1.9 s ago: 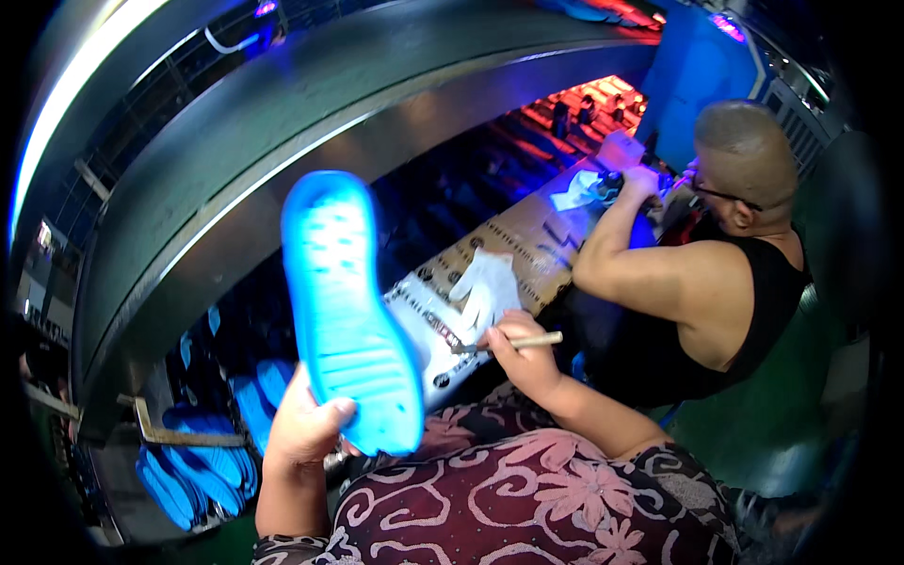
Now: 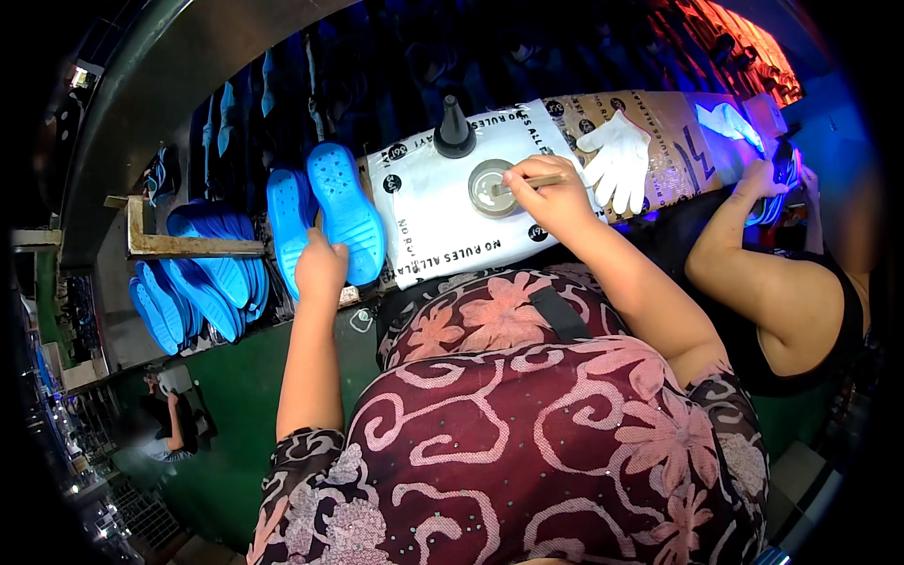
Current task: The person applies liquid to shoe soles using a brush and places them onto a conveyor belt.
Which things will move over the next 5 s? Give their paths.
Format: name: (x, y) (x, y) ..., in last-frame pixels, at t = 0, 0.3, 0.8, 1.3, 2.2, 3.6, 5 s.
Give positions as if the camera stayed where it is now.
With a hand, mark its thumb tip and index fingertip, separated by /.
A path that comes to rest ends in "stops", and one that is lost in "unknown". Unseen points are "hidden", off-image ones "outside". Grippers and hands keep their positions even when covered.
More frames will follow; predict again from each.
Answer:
wooden-handled brush: (531, 182) (549, 182) (572, 205) (545, 245) (541, 255) (651, 231) (599, 211)
stack of blue shoe soles: (346, 212) (365, 211) (360, 155) (368, 144) (364, 161) (461, 83) hidden
left hand: (334, 249)/(319, 240) (338, 241)/(341, 238) (422, 224)/(391, 191) (438, 236)/(395, 185) (442, 240)/(420, 210) (454, 201)/(442, 124) (288, 279)/(280, 276)
right hand: (510, 179)/(513, 181) (525, 172)/(524, 180) (558, 180)/(542, 199) (513, 229)/(519, 239) (505, 247)/(515, 245) (633, 204)/(623, 220) (588, 191)/(571, 206)

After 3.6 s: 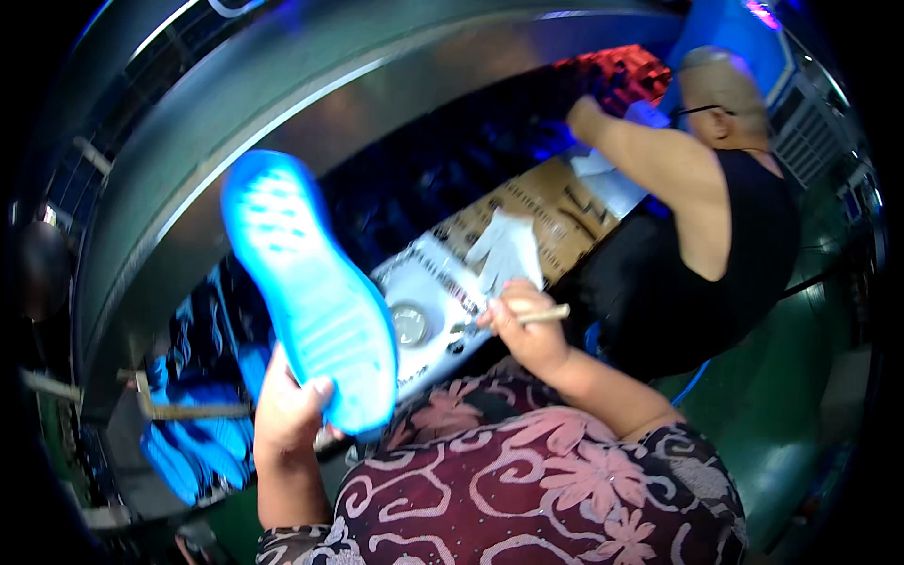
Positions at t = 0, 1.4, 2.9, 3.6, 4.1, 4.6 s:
wooden-handled brush: (517, 319) (489, 314) (440, 356) (436, 366) (438, 368) (454, 358)
stack of blue shoe soles: (253, 370) (253, 370) (283, 335) (291, 334) (284, 336) (284, 322)
left hand: (324, 370)/(319, 314) (277, 431)/(270, 430) (360, 373)/(334, 355) stops
right hand: (491, 307)/(491, 322) (473, 302)/(466, 319) (411, 351)/(424, 356) (409, 364)/(422, 364) (409, 366)/(421, 367) (430, 349)/(439, 355)

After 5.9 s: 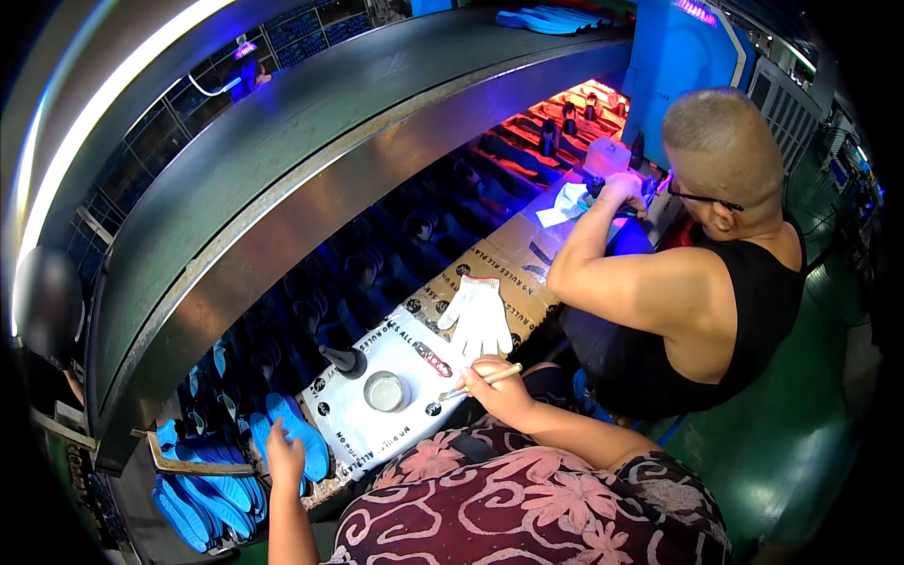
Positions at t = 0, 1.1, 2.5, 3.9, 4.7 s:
wooden-handled brush: (480, 381) (419, 390) (385, 436) (420, 407) (524, 374)
stack of blue shoe soles: (301, 435) (276, 429) (261, 412) (233, 405) (551, 19)
left hand: (300, 439)/(284, 419) (309, 450)/(308, 439) (337, 441)/(309, 422) (320, 432)/(288, 417) (430, 90)/(462, 91)
right hand: (464, 372)/(462, 385) (402, 375)/(405, 393) (358, 438)/(372, 436) (397, 401)/(406, 410) (509, 359)/(504, 376)

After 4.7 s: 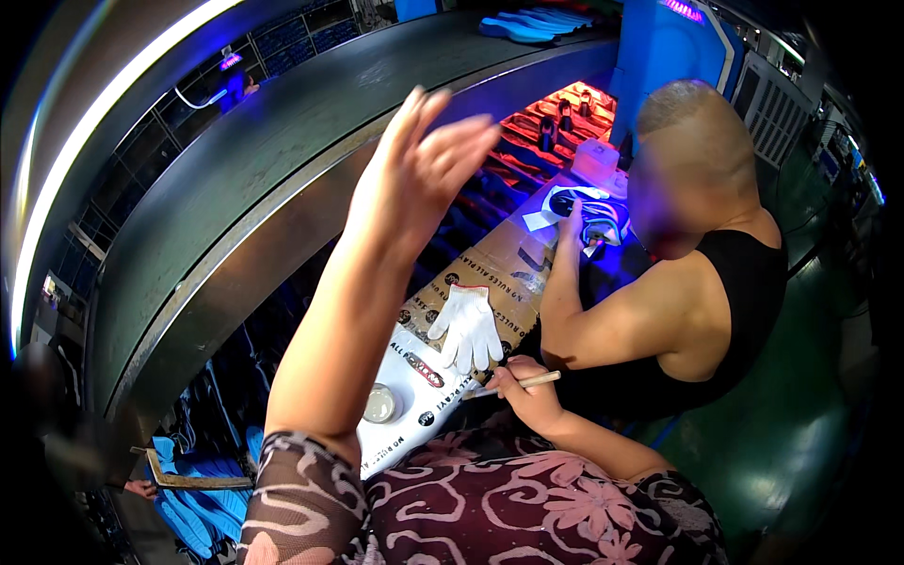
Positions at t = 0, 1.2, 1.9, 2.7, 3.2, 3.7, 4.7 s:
wooden-handled brush: (514, 384) (425, 402) (381, 440) (378, 454) (375, 457) (382, 458) (499, 394)
stack of blue shoe soles: (254, 444) (252, 465) (262, 433) (262, 440) (251, 447) (245, 457) (450, 36)
left hand: (407, 104)/(442, 103) (319, 478)/(308, 467) (337, 457)/(322, 443) (337, 458)/(322, 448) (335, 454)/(318, 443) (331, 453)/(313, 441) (437, 72)/(440, 79)
right hand: (499, 370)/(495, 387) (410, 385)/(412, 404) (355, 435)/(371, 443) (355, 455)/(366, 451) (349, 459)/(362, 456) (358, 458)/(373, 455) (478, 381)/(482, 392)

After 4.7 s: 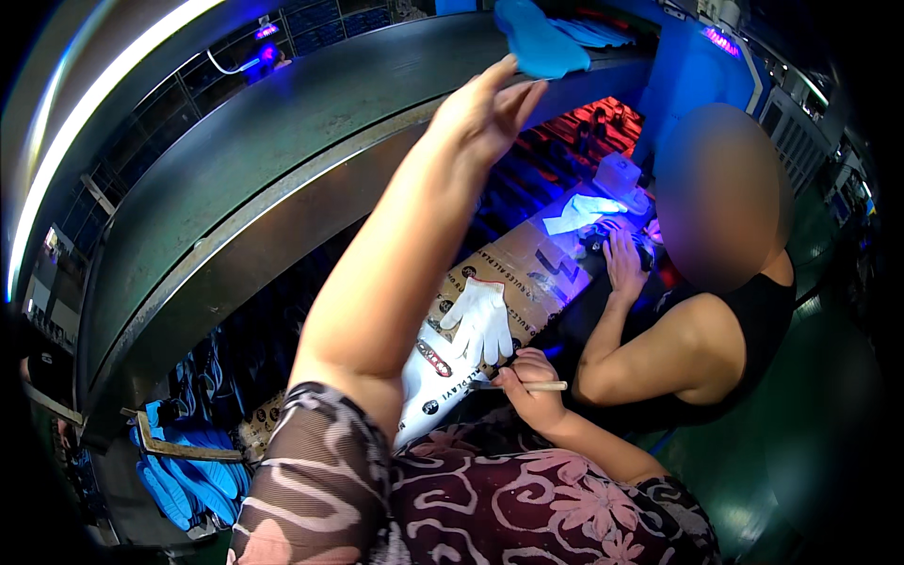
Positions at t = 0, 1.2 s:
wooden-handled brush: (520, 386) (242, 462)
left hand: (519, 70)/(513, 76) (203, 479)/(206, 483)
right hand: (502, 370)/(502, 382) (247, 463)/(232, 456)

